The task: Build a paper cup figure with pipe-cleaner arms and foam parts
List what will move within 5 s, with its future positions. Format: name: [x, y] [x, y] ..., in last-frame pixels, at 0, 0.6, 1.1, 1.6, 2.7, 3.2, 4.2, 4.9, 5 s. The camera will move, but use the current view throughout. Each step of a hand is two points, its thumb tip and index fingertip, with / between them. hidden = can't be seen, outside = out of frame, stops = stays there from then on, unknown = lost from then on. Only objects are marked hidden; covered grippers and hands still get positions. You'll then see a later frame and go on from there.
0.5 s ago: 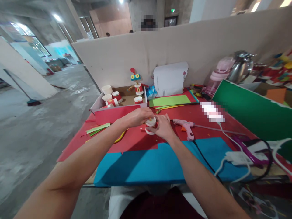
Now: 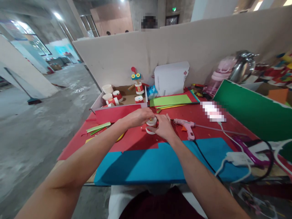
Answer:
left hand: [152, 118]/[153, 121] [152, 118]/[152, 123] [150, 116]/[155, 117] [142, 120]/[151, 118] [147, 121]/[150, 121] [145, 119]/[151, 119] [151, 117]/[152, 117] stops
right hand: [146, 126]/[151, 118] [147, 126]/[151, 119] [146, 127]/[151, 118] [148, 125]/[151, 117] [148, 125]/[151, 117] [149, 125]/[151, 116] [155, 119]/[152, 117] stops

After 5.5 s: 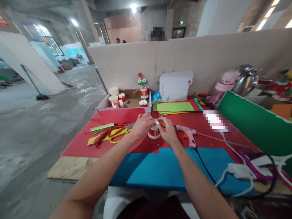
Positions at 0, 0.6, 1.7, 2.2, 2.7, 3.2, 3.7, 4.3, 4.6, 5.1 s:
red and white paper cup figure with striped arms: [154, 131] [154, 130] [154, 130] [154, 130] [156, 127] stops
left hand: [154, 123]/[154, 126] [148, 120]/[152, 118] [156, 160]/[149, 164] [157, 160]/[149, 164] [156, 160]/[150, 164] [156, 161]/[151, 164] [144, 111]/[143, 115] [132, 110]/[132, 114] [148, 129]/[149, 109] [141, 125]/[141, 130]
right hand: [158, 125]/[156, 121] [163, 122]/[160, 119] [175, 119]/[166, 123] [153, 129]/[157, 115] [155, 125]/[159, 112] [164, 120]/[168, 112] [173, 119]/[168, 120] [141, 148]/[148, 152] [142, 147]/[146, 150] [145, 143]/[148, 148]

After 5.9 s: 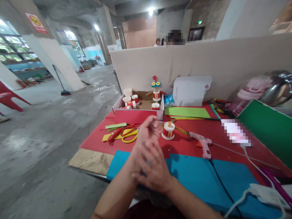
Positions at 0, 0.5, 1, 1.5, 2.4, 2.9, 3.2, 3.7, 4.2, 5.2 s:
light green craft sheet: [188, 112] [188, 112] [188, 112] [188, 112] [188, 112] [185, 112] [185, 111] [185, 108] [183, 106] [186, 111]
left hand: [155, 115]/[155, 119] [104, 63]/[114, 68] [114, 64]/[115, 66] [120, 79]/[121, 79] [107, 76]/[118, 77] [119, 71]/[129, 76] [124, 71]/[135, 76] [125, 70]/[135, 77] [128, 69]/[134, 78] [128, 72]/[137, 77]
right hand: [134, 176]/[133, 156] [121, 191]/[128, 151] [132, 173]/[134, 142] [152, 163]/[144, 159] [187, 109]/[186, 110] [184, 117]/[189, 111] [184, 116]/[187, 111] [187, 110]/[186, 111] [191, 109]/[189, 110] [191, 115]/[186, 115]

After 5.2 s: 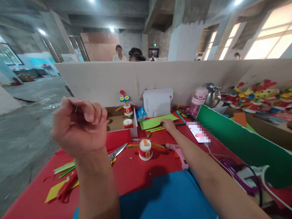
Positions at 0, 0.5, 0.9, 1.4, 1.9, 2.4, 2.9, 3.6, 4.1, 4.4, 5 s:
left hand: [69, 98]/[82, 106] [74, 97]/[82, 107] [75, 94]/[82, 106] [76, 93]/[80, 108] [75, 92]/[82, 107] [75, 92]/[81, 107] [78, 92]/[82, 107] [76, 92]/[82, 106] [80, 91]/[87, 105] [79, 91]/[86, 106] [74, 94]/[83, 107]
right hand: [164, 123]/[159, 123] [165, 120]/[166, 118] [161, 121]/[159, 119] [159, 128]/[155, 123] [159, 121]/[158, 122] [159, 121]/[159, 122] [158, 124]/[158, 123] [157, 118]/[158, 120] [162, 122]/[158, 122] [160, 123]/[159, 124] [159, 124]/[158, 122]

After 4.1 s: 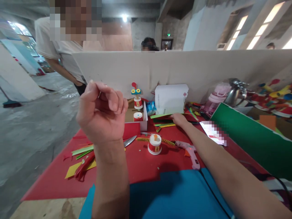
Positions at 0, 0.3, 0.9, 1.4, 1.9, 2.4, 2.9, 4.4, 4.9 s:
light green craft sheet: [167, 114] [170, 115] [169, 118] [170, 119] [173, 121] stops
left hand: [99, 78]/[106, 93] [98, 78]/[105, 94] [92, 81]/[102, 95] [89, 85]/[103, 94] [90, 83]/[105, 95] [167, 135]/[157, 107] [170, 130]/[157, 105] [111, 108]/[115, 103] [114, 110]/[118, 106]
right hand: [172, 119]/[168, 119] [171, 120]/[169, 121] [169, 121]/[168, 119] [169, 126]/[163, 118] [161, 125]/[157, 119] [173, 136]/[168, 132] [169, 141]/[168, 136] [139, 199]/[129, 194] [137, 199]/[131, 198]

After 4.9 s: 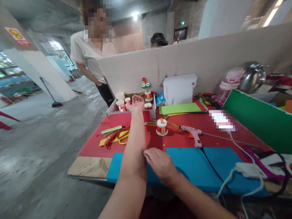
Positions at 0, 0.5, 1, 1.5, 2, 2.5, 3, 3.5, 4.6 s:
left hand: [129, 100]/[132, 97] [129, 101]/[131, 99] [130, 103]/[133, 100] [132, 104]/[134, 102] [131, 105]/[133, 104] [128, 106]/[130, 103] [126, 101]/[128, 97] [128, 102]/[130, 98] [130, 103]/[132, 101]
right hand: [146, 155]/[142, 156] [149, 152]/[145, 152] [149, 157]/[143, 155] [148, 156]/[144, 156] [153, 143]/[151, 146] [148, 146]/[146, 148] [137, 160]/[140, 142] [135, 167]/[140, 142] [148, 172]/[138, 147]

